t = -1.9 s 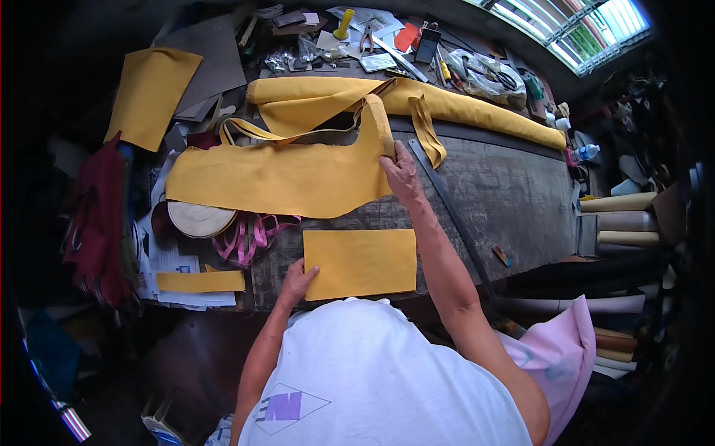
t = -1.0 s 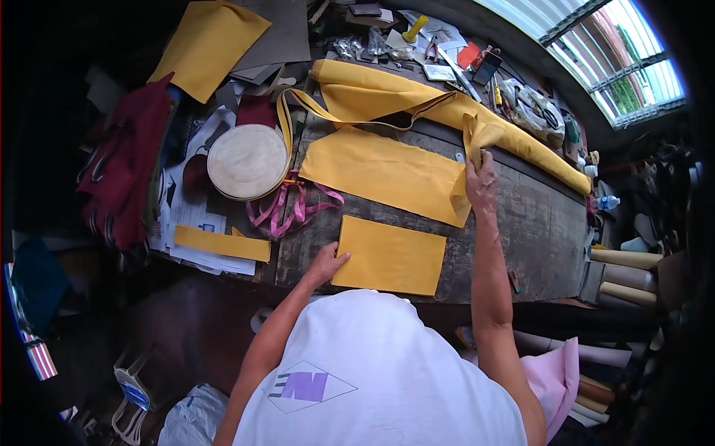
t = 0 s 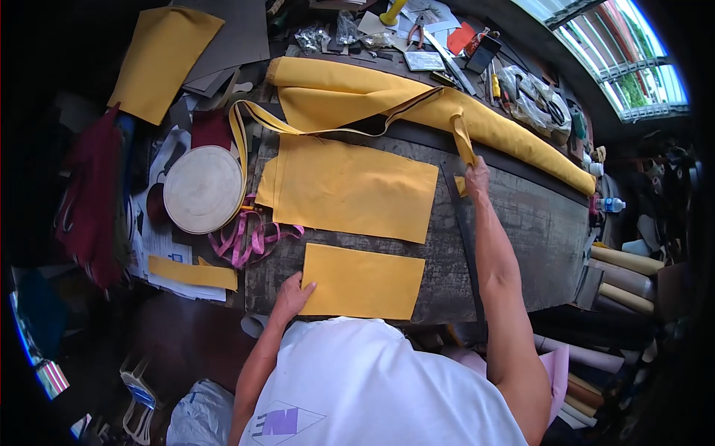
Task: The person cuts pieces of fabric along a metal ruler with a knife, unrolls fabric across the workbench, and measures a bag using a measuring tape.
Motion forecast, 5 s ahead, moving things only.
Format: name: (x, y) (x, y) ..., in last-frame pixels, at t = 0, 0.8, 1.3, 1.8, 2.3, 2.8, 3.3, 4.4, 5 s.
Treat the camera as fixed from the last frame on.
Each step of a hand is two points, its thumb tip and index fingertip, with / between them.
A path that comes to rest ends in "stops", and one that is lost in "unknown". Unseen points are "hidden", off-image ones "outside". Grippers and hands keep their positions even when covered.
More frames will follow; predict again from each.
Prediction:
large irregular yellow fabric piece: (352, 187) (363, 190) (399, 192) (358, 183) (354, 182) (216, 79) (198, 94) stops
stack of yellow fabric rectangles: (363, 282) (360, 280) (360, 280) (360, 280) (360, 280) (360, 280) (360, 280) (358, 274) (339, 277)
bunch of yellow fabric scraps: (463, 143) (450, 256) (451, 253) (445, 253) (443, 251) (442, 249) (441, 251) (442, 260) (445, 261)
left hand: (313, 284)/(310, 278) (305, 183)/(295, 176) (371, 189)/(344, 180) (326, 190)/(323, 178) (333, 203)/(319, 189) (179, 105)/(170, 92) (297, 285)/(286, 272) (327, 283)/(328, 280) (299, 281)/(299, 274)
right hand: (468, 163)/(473, 160) (459, 268)/(464, 263) stops

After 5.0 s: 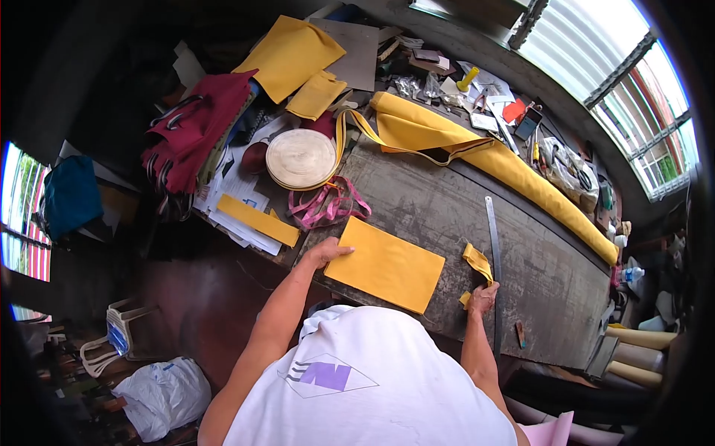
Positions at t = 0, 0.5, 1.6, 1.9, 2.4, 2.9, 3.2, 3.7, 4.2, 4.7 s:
stack of yellow fabric rectangles: (385, 264) (386, 264) (388, 265) (388, 265) (389, 264) (389, 264) (380, 256) (364, 231) (323, 186) (361, 29)
pink measuring tape: (327, 203) (327, 203) (299, 211) (289, 211) stops
left hand: (355, 250)/(354, 249) (354, 252)/(354, 247) (294, 202)/(294, 190) (351, 251)/(338, 238) (355, 251)/(342, 239) (355, 254)/(351, 253) (349, 237)/(353, 232) (338, 213)/(352, 210) (302, 152)/(327, 150) (341, 10)/(345, 11)

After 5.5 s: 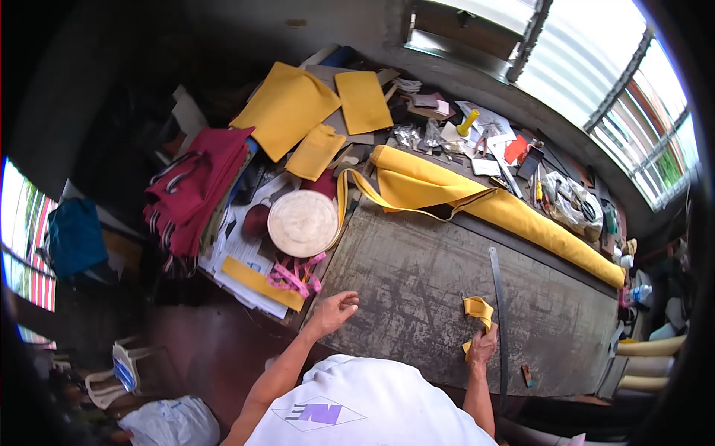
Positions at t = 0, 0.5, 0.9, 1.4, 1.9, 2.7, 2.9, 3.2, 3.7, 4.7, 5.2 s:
bunch of yellow fabric scraps: (478, 311) (346, 386) (280, 438) outside outside (148, 442) hidden hidden hidden hidden hidden
left hand: (356, 309)/(355, 294) (354, 414)/(358, 384) (277, 436)/(279, 429) outside outside outside (163, 444)/(163, 441) (164, 443)/(165, 440) (189, 435)/(188, 428) unknown
right hand: (485, 330)/(490, 324) (348, 393)/(343, 382) outside/(278, 442) (340, 418)/(344, 411) (228, 415)/(231, 414) outside outside outside outside outside (470, 409)/(475, 402)

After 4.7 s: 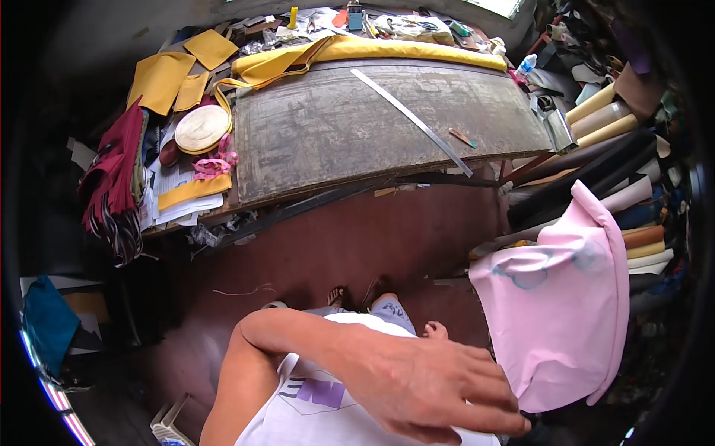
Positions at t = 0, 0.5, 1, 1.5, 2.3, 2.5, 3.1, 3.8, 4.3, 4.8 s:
long yellow fabric straps: (244, 85) (244, 85) (244, 85) (254, 88) (155, 152) stops
steel ruler: (412, 117) (412, 117) (412, 117) (412, 117) (412, 117) (412, 117) (412, 117) (393, 106) (395, 103) (346, 107)
left hand: (459, 440)/(513, 422) (438, 111)/(438, 92) (331, 77)/(329, 69) (295, 79)/(293, 79) (266, 120)/(261, 115) (358, 138)/(353, 126) (372, 139)/(368, 124) unknown
right hand: (425, 325)/(427, 325) (428, 167)/(427, 161) (379, 120)/(382, 107) (378, 119)/(379, 105) (406, 118)/(409, 108) (449, 127)/(452, 119) (455, 127)/(457, 125) (437, 140)/(441, 135) (440, 131)/(448, 131) (418, 121)/(420, 113)

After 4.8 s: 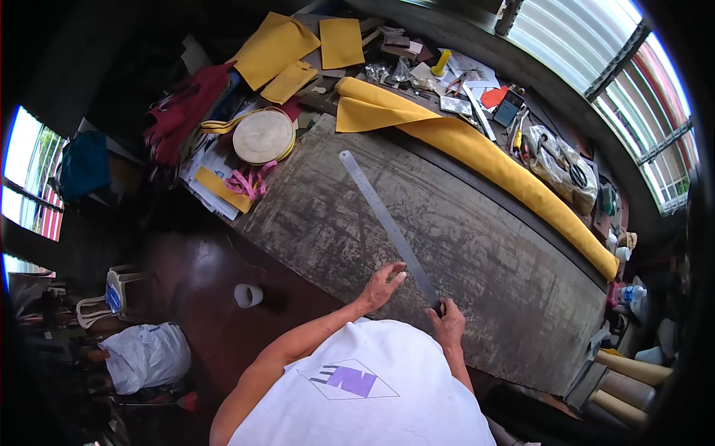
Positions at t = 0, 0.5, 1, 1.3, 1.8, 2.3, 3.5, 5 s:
steel ruler: (390, 227) (261, 112) (249, 126) (247, 136) stops
small knife with teal end: hidden (423, 277) (472, 309) (490, 264) hidden hidden hidden hidden
long dark straightedge: (452, 166) (452, 166) (452, 166) (452, 166) (445, 199) (448, 209) (464, 131) (478, 124)
roll of yellow fabric: (467, 145) (467, 145) (467, 145) (467, 145) (467, 145) (467, 145) (467, 145) (455, 159)
left hand: (403, 274)/(403, 269) (255, 155)/(250, 154) (258, 140)/(251, 125) (384, 155)/(392, 144) (391, 141)/(400, 126) (388, 143)/(394, 131) (389, 81)/(401, 69) (325, 132)/(328, 113)
right hand: (428, 311)/(441, 304) (417, 275)/(422, 267) (470, 298)/(473, 298) (490, 254)/(494, 250) (514, 210)/(518, 200) (527, 215)/(535, 220) (528, 132)/(536, 135) (520, 192)/(523, 186)

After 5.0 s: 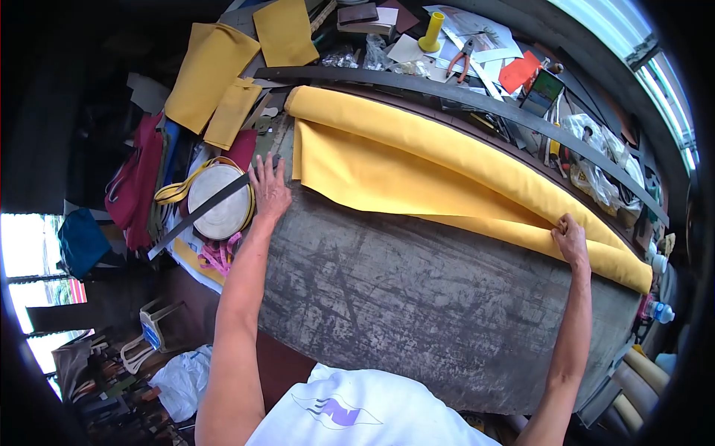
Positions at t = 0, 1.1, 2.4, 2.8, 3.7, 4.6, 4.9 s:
roll of yellow fabric: (469, 167) (525, 194) (551, 233) (504, 280) (494, 291) (506, 300) (510, 301)
left hand: (282, 185)/(279, 158) (411, 223)/(409, 224) (418, 205)/(410, 183) (354, 353)/(343, 335) (342, 358)/(337, 348) (314, 354)/(318, 341) (296, 360)/(303, 344)
right hand: (556, 232)/(561, 222) (614, 255)/(621, 251) (655, 327)/(652, 332) (580, 400)/(577, 401) (544, 406)/(539, 408) (570, 399)/(576, 398) (560, 416)/(557, 418)

